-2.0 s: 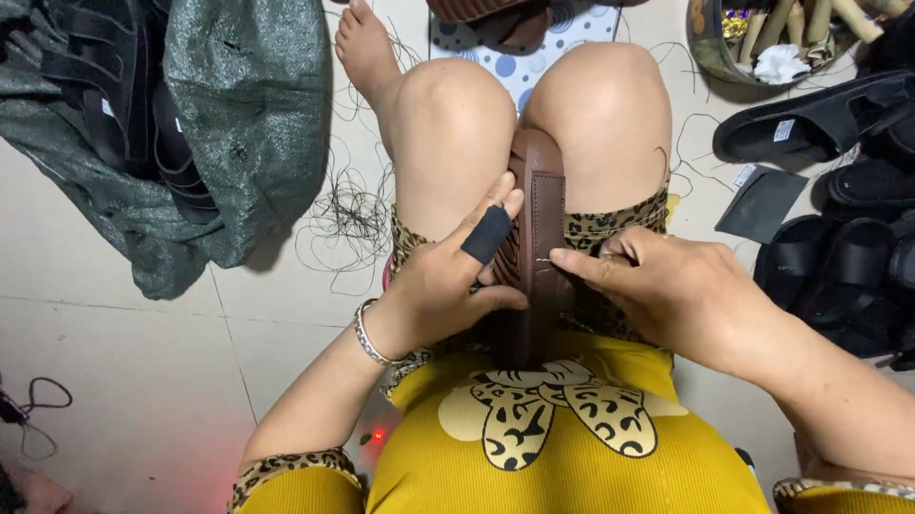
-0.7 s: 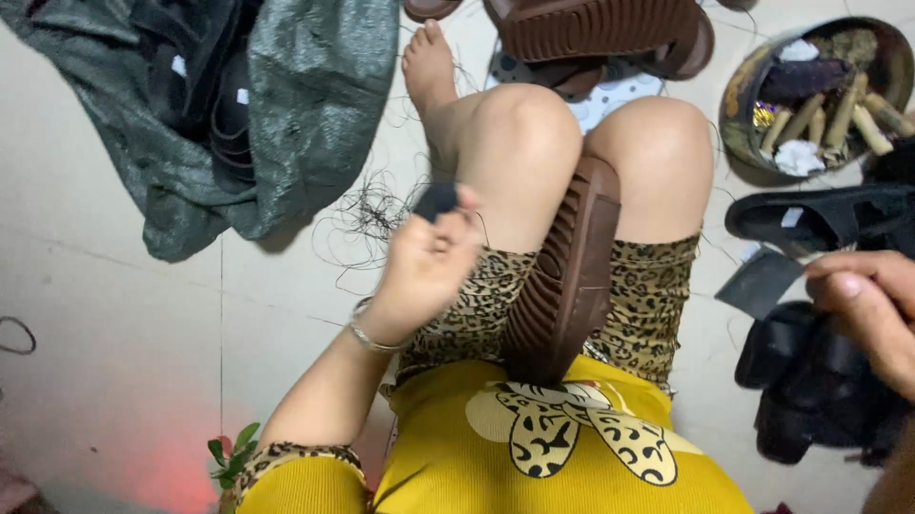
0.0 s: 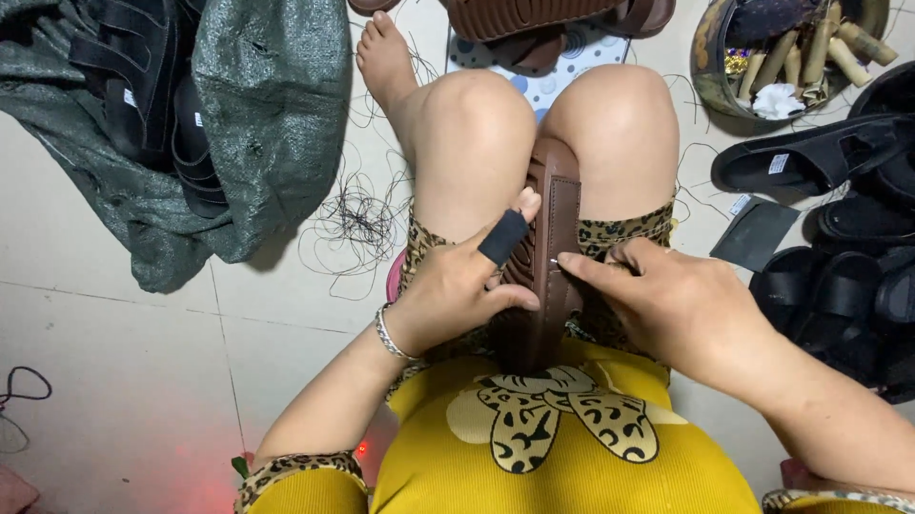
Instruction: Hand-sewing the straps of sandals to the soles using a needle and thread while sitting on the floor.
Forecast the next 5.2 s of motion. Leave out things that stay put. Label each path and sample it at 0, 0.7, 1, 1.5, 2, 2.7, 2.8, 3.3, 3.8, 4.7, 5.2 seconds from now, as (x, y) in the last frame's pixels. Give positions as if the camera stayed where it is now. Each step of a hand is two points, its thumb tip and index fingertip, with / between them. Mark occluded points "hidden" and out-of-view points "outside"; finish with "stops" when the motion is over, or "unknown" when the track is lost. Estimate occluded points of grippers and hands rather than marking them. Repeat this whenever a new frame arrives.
brown sandal: (546, 251) (544, 289) (531, 262) (538, 262) (542, 261) (540, 265) (540, 265) (534, 264) (530, 297) (534, 269) (535, 261)
sewing awl with hooked needle: (583, 264) (567, 287) (570, 280) (575, 269) (556, 263) (666, 297) hidden hidden hidden hidden hidden
dark sewing thread: (672, 200) (527, 272) (473, 238) (494, 249) (516, 260) (473, 231) (578, 274) hidden hidden hidden (476, 231)
left hand: (537, 305)/(532, 203) (536, 292)/(513, 300) (462, 237)/(454, 209) (520, 289)/(523, 238) (507, 267)/(501, 248) (429, 241)/(423, 205) (446, 254)/(437, 232) (572, 312)/(553, 331) (544, 378)/(540, 377) (497, 321)/(497, 324) (375, 91)/(422, 100)
right hand: (615, 296)/(572, 257) (598, 301)/(581, 270) (794, 258)/(778, 212) (613, 295)/(563, 262) (567, 275)/(574, 252) (640, 308)/(630, 308) (669, 287)/(662, 293) (600, 277)/(598, 263) (576, 303)/(571, 283) (781, 208)/(795, 169) (619, 276)/(632, 315)

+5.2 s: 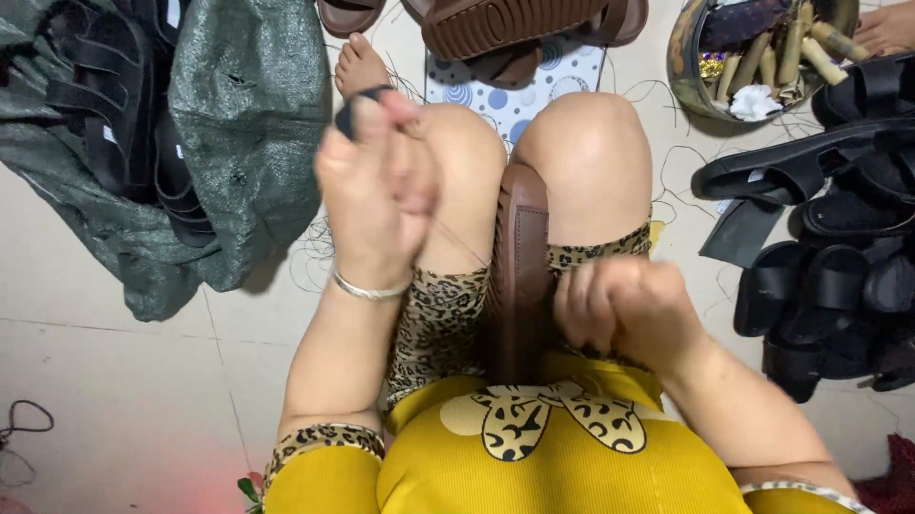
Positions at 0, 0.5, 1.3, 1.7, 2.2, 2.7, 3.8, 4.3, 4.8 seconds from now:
brown sandal: (520, 271) (520, 271) (525, 269) (528, 274) (527, 274) (521, 262) (518, 290) stops
sewing awl with hooked needle: hidden hidden (540, 265) (550, 272) (571, 275) hidden (600, 298) hidden hidden
dark sewing thread: (460, 240) (583, 237) (614, 219) (610, 233) (620, 240) (618, 225) (535, 264) (543, 256) (551, 249)
left hand: (351, 110)/(399, 117) (453, 266)/(428, 186) (529, 304)/(507, 222) (506, 289)/(516, 267) (491, 279)/(493, 239) (508, 290)/(501, 248) (448, 270)/(433, 204) (443, 275)/(448, 240) (474, 311)/(455, 304)
right hand: (603, 277)/(616, 315) (637, 278)/(606, 233) (551, 278)/(554, 243) (583, 282)/(567, 243) (597, 291)/(559, 263) (547, 275)/(551, 251) (567, 308)/(572, 309) (572, 261)/(562, 244) (591, 263)/(597, 218)

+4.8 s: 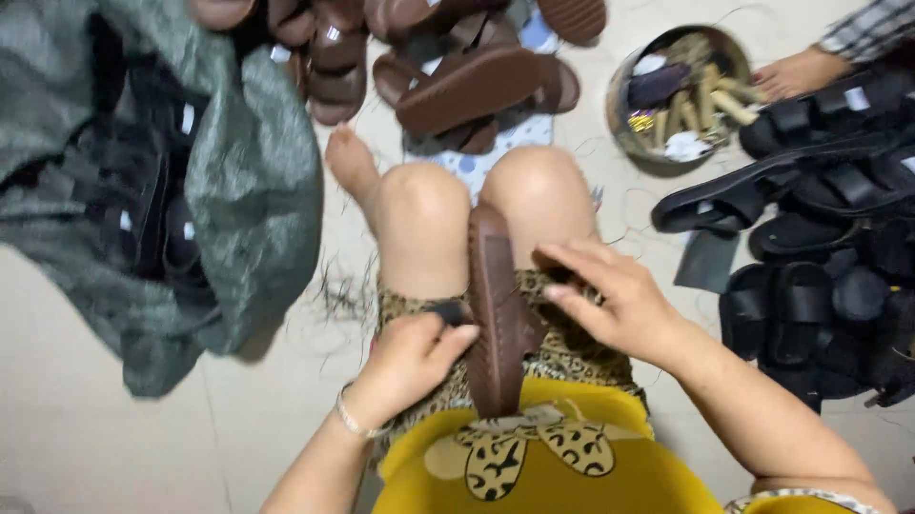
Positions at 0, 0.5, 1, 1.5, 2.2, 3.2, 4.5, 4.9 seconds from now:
brown sandal: (496, 311) (499, 293) (494, 290) (494, 295) (505, 294) (498, 299) stops
sewing awl with hooked needle: hidden hidden (552, 285) (548, 287) (524, 283) hidden (650, 321) (623, 259)
dark sewing thread: (521, 275) (527, 268) (559, 249) (568, 246) (575, 240) hidden (453, 293) (540, 308)
left hand: (463, 340)/(446, 337) (488, 331)/(449, 362) (452, 317)/(418, 246) (502, 328)/(481, 236) (479, 303)/(486, 296) (507, 326)/(466, 234) (436, 290)/(427, 251) (436, 293)/(431, 257)
right hand: (561, 285)/(558, 245) (575, 258)/(573, 306) (579, 302)/(542, 268) (574, 314)/(523, 279) (551, 285)/(535, 254) (521, 291)/(526, 274) (605, 343)/(620, 354) (576, 287)/(580, 299)

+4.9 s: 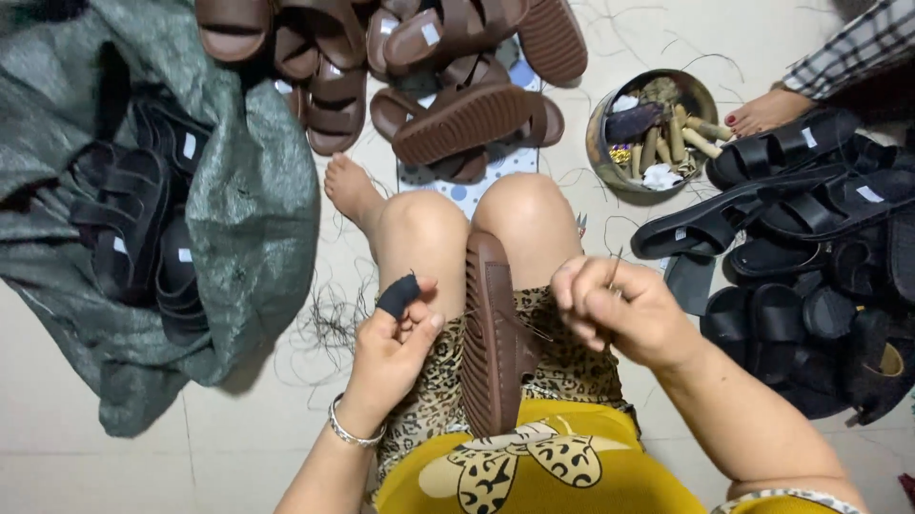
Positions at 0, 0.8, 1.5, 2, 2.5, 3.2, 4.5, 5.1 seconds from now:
brown sandal: (493, 334) (493, 334) (493, 334) (493, 334) (498, 315) stops
sewing awl with hooked needle: (612, 283) (563, 307) (530, 333) (555, 325) (587, 315) (530, 313) (562, 302) (547, 327)
dark sewing thread: (535, 331) (494, 305) (481, 317) (552, 261) (408, 292) (562, 280) (552, 278) (554, 276)
left hand: (433, 319)/(429, 284) (450, 328)/(449, 296) (460, 327)/(457, 302) (403, 310)/(400, 282) (486, 320)/(452, 334) (482, 345)/(464, 264) (468, 318)/(470, 304) (431, 301)/(426, 270)
right hand: (569, 310)/(573, 321) (531, 313)/(530, 314) (545, 315)/(548, 314) (661, 233)/(661, 204) (556, 311)/(543, 339) (557, 331)/(523, 301) (609, 316)/(562, 280) (575, 327)/(544, 294)

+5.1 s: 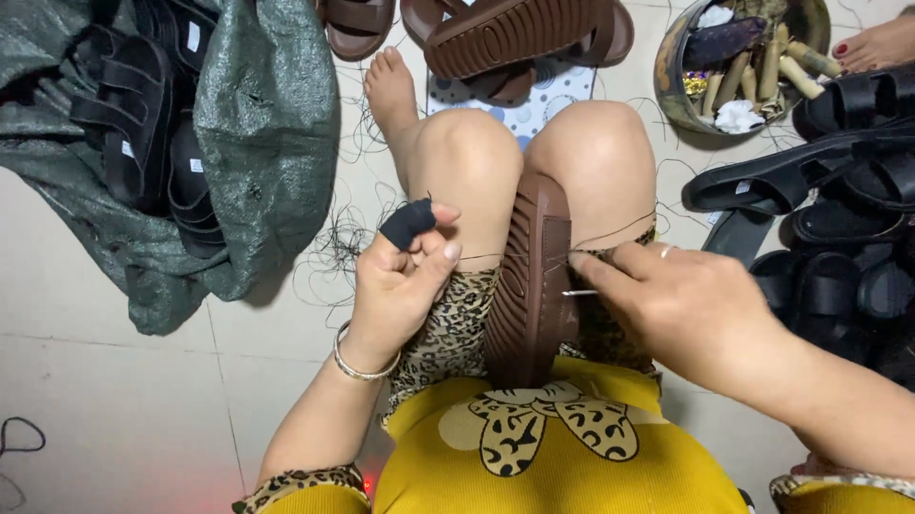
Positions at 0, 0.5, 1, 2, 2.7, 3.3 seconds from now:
brown sandal: (530, 280) (530, 280) (528, 280) (532, 282) (530, 283) (520, 296)
sewing awl with hooked needle: (583, 293) (610, 291) (642, 289) (570, 258) (554, 252) (652, 268)
dark sewing thread: (600, 237) (602, 219) (427, 240) (632, 220) (611, 216) (545, 271)
left hand: (456, 254)/(453, 217) (407, 252)/(394, 286) (520, 281)/(475, 295) (523, 299)/(530, 205) (486, 303)/(504, 278) (483, 261)/(481, 225)
right hand: (614, 296)/(585, 256) (801, 163)/(804, 126) (594, 290)/(580, 301) (607, 287)/(560, 254) (567, 259)/(564, 218) (615, 289)/(626, 286)

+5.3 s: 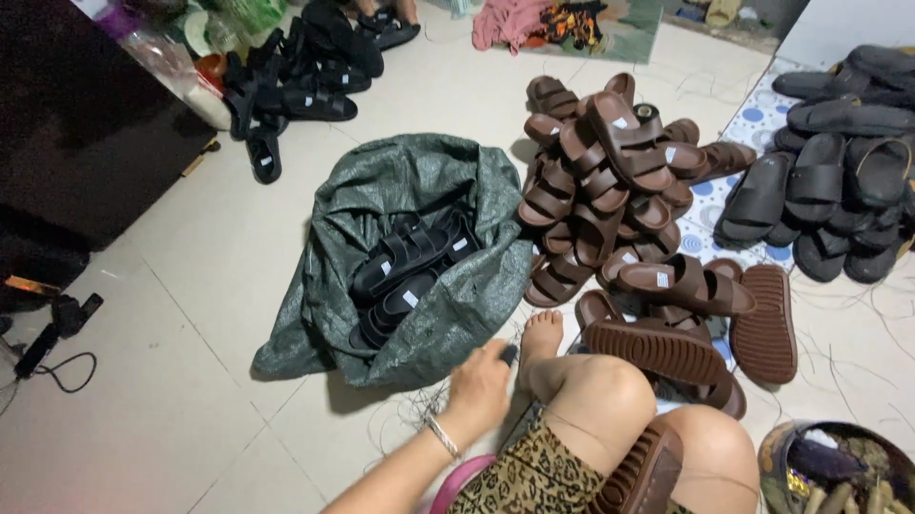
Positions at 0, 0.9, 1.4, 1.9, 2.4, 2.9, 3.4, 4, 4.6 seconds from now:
brown sandal: (640, 474) (647, 477) (645, 486) (637, 503) (650, 490) (652, 499) (652, 505) (644, 507) (651, 493)
sewing awl with hooked needle: hidden hidden hidden hidden hidden (693, 497) (704, 509) (678, 492) outside
dark sewing thread: (575, 425) (568, 428) (565, 429) (568, 431) hidden hidden hidden (637, 474) (627, 468)
left hand: (511, 379)/(511, 365) (634, 509)/(618, 510) (642, 505)/(600, 496) (623, 502)/(593, 500) (631, 477)/(657, 413) (639, 510)/(671, 432) outside/(676, 443) (637, 488)/(621, 464) (623, 446)/(640, 420)

